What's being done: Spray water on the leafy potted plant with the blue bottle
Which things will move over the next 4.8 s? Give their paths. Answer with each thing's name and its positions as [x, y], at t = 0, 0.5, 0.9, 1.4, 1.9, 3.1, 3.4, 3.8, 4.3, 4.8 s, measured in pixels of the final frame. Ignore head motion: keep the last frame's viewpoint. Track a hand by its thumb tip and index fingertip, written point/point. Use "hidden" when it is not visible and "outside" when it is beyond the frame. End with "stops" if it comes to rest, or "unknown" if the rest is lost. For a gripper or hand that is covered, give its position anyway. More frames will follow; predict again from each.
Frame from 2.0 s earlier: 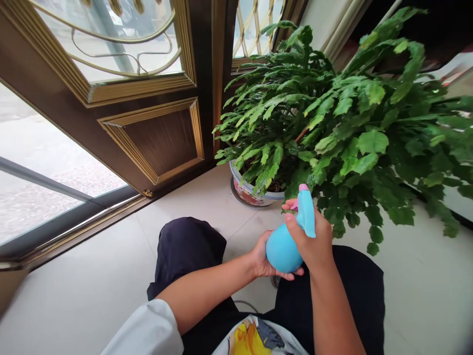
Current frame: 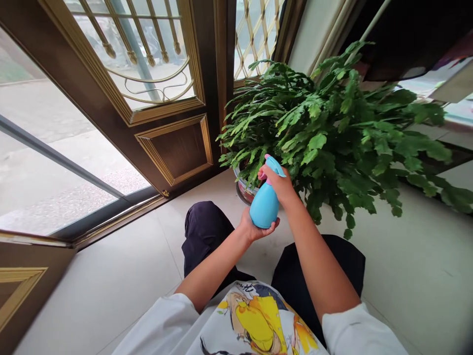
blue spray bottle with pink nozzle: [266, 201] [308, 236] [335, 248] [346, 260] [327, 270] [317, 243] stops
left hand: [259, 203]/[271, 206] [273, 223]/[291, 231] [289, 222]/[300, 231] [302, 234]/[315, 246] [296, 248]/[306, 263] [289, 231]/[303, 242] [288, 231]/[300, 243] [285, 229]/[299, 241] [285, 229]/[299, 241] [287, 232]/[301, 243]
right hand: [262, 166]/[259, 162] [336, 200]/[322, 194] [382, 218]/[362, 210] [399, 237]/[392, 226] [365, 251]/[351, 247] [347, 214]/[349, 201] [350, 218]/[349, 208] stops

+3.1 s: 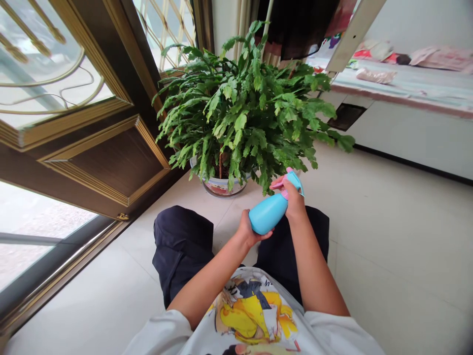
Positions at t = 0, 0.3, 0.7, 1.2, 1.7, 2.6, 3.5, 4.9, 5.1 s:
blue spray bottle with pink nozzle: [271, 211] [272, 213] [269, 212] [270, 213] [271, 212] [270, 216] [270, 213] [252, 232] [250, 232]
right hand: [283, 179]/[285, 167] [286, 182]/[286, 173] [286, 181]/[286, 174] [285, 181]/[284, 175] [284, 182]/[284, 172] [281, 184]/[279, 180] [284, 180]/[280, 178] [247, 248]/[253, 227] [243, 246]/[251, 228]

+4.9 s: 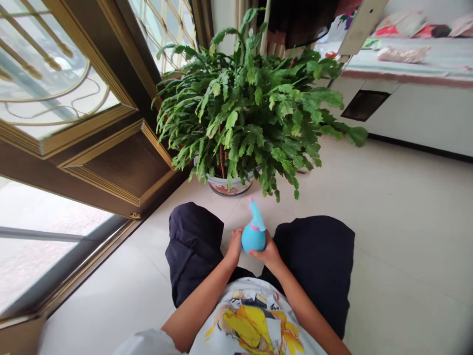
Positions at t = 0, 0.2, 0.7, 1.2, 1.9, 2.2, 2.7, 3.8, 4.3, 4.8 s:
blue spray bottle with pink nozzle: [253, 234] [251, 235] [252, 229] [261, 225] [264, 226] [265, 228] [264, 233] [257, 234] stops
left hand: [242, 225]/[247, 226] [244, 233]/[241, 214] [258, 209]/[255, 205] [270, 204]/[270, 203] [273, 201]/[271, 204] [275, 205]/[273, 206] [271, 209]/[270, 208] [263, 213]/[262, 208] [258, 212]/[258, 209] [262, 214]/[260, 212]
right hand: [248, 251]/[255, 229] [244, 249]/[253, 230] [244, 241]/[258, 225] [248, 235]/[263, 223] [250, 235]/[263, 224] [252, 236]/[264, 224] [249, 242]/[259, 230] [242, 242]/[252, 232] stops

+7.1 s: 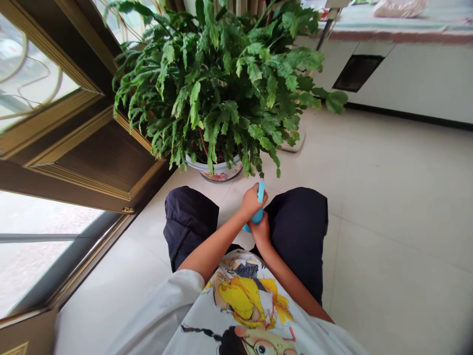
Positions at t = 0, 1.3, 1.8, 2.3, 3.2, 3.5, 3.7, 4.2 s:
blue spray bottle with pink nozzle: [256, 214] [268, 212] [275, 215] [279, 213] [246, 211] [231, 212] [219, 209] [194, 206]
left hand: [265, 193]/[264, 193] [285, 199]/[281, 180] [289, 198]/[282, 199] [295, 204]/[293, 189] [251, 194]/[251, 182] [229, 194]/[228, 192] [211, 190]/[210, 193] [177, 179]/[181, 182]
right hand: [247, 217]/[257, 211] [251, 216]/[266, 206] [258, 218]/[276, 207] unknown

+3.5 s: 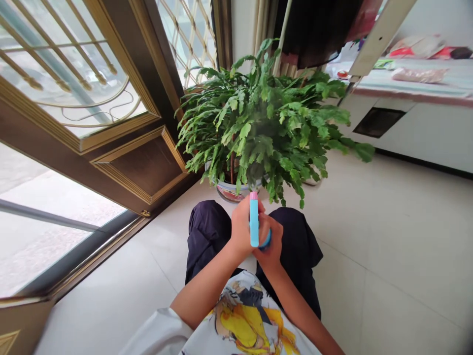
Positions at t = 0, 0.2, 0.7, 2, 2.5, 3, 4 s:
blue spray bottle with pink nozzle: [260, 233] [249, 228] [224, 221] [238, 208] [244, 206] [245, 203] [245, 216]
left hand: [262, 215]/[261, 214] [246, 209]/[244, 212] [216, 194]/[217, 197] unknown
right hand: [249, 242]/[263, 217] [241, 238]/[251, 212] [219, 230]/[228, 210] [233, 211]/[241, 203] [238, 205]/[245, 204] [239, 204]/[245, 200] [241, 198]/[244, 195]

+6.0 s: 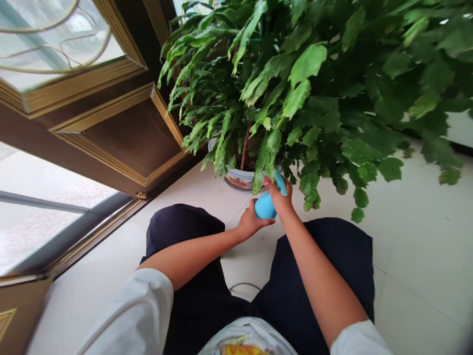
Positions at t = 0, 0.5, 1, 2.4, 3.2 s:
blue spray bottle with pink nozzle: [268, 202] [279, 203] [278, 204] [273, 203] [272, 203]
left hand: [275, 222]/[258, 201] [285, 223]/[268, 200] [281, 225]/[267, 200] [278, 223]/[265, 201] [277, 222]/[264, 202]
right hand: [268, 178]/[266, 178] [280, 177]/[277, 175] [281, 182]/[277, 175] unknown

